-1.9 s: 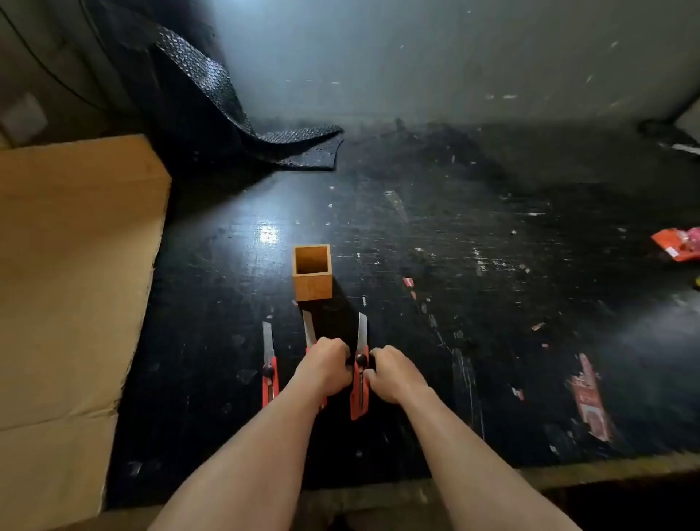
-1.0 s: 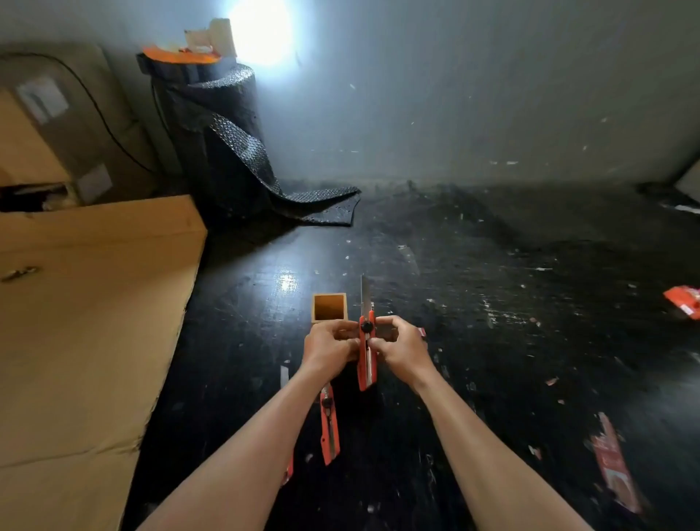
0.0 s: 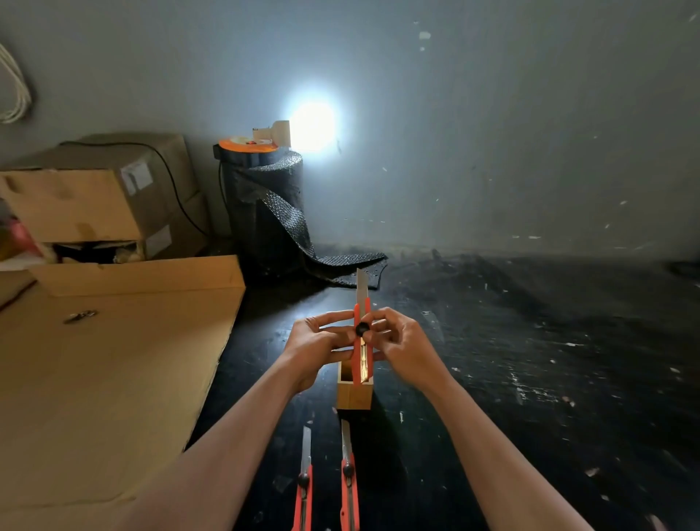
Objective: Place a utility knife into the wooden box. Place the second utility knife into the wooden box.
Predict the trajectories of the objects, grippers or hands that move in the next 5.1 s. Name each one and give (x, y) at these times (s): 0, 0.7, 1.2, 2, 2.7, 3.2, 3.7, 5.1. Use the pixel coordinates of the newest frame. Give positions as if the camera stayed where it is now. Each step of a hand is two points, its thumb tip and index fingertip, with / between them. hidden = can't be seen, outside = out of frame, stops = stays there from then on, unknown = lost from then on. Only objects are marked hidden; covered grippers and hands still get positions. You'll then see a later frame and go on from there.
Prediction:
red utility knife: (362, 342) (360, 325) (364, 318) (365, 319) (363, 322) (360, 349) (361, 351) (363, 361)
red utility knife: (349, 498) (349, 498) (349, 498) (349, 498) (349, 498) (349, 498) (349, 498) (350, 424)
left hand: (354, 339)/(359, 320) (353, 324)/(355, 303) (356, 318)/(356, 295) (357, 321)/(359, 299) (346, 337)/(340, 324) (359, 376)/(356, 358) (356, 372)/(354, 353) (346, 431)/(347, 412)
right hand: (366, 333)/(360, 322) (358, 354)/(358, 335) (360, 345)/(364, 329) (365, 351)/(360, 336) (365, 319)/(366, 314) (362, 346)/(363, 345) (370, 350)/(369, 340) (357, 432)/(354, 416)

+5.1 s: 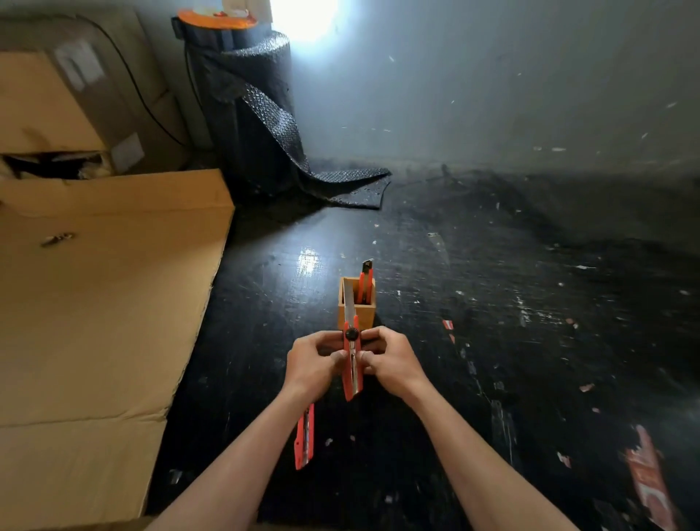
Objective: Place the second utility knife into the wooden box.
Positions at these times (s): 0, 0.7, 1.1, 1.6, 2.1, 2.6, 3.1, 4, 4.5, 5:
red utility knife: (352, 357) (366, 250) (364, 238) (363, 234) (362, 234) (364, 232) (362, 236) (357, 264) (348, 277) hidden
left hand: (346, 354)/(348, 336) (356, 249)/(359, 224) (356, 247)/(360, 221) (355, 240)/(358, 215) (356, 240)/(355, 216) (356, 238)/(357, 212) (353, 246)/(354, 220) (353, 298)/(339, 274) (350, 299)/(342, 276) (326, 325)/(318, 304)
right hand: (358, 355)/(355, 341) (370, 218)/(365, 205) (369, 235)/(362, 229) (364, 263)/(360, 251) (366, 268)/(361, 250) (360, 264)/(365, 246) (355, 266)/(368, 254) (359, 251)/(362, 249) (355, 267)/(354, 267) (345, 295)/(345, 289)

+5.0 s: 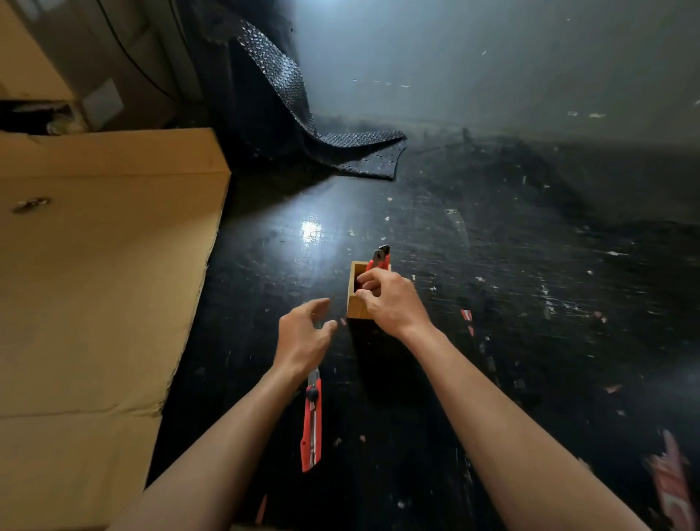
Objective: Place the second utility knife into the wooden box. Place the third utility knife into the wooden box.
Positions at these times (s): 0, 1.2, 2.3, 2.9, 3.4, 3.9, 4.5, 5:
red utility knife: (312, 419) (328, 377) (398, 272) (400, 257) (404, 258) (397, 255) (394, 258) (391, 240)
left hand: (337, 322)/(328, 297) (322, 368)/(327, 346) (388, 273)/(395, 236) (389, 260)/(396, 223) (391, 261)/(397, 224) (387, 257)/(390, 220) (384, 264)/(390, 229) (363, 277)/(355, 244)
right hand: (359, 290)/(359, 282) (332, 369)/(335, 352) (409, 274)/(402, 262) (401, 303)/(397, 280) (392, 303)/(404, 281) (396, 302)/(391, 275) (389, 291)/(397, 272) (393, 229)/(395, 226)

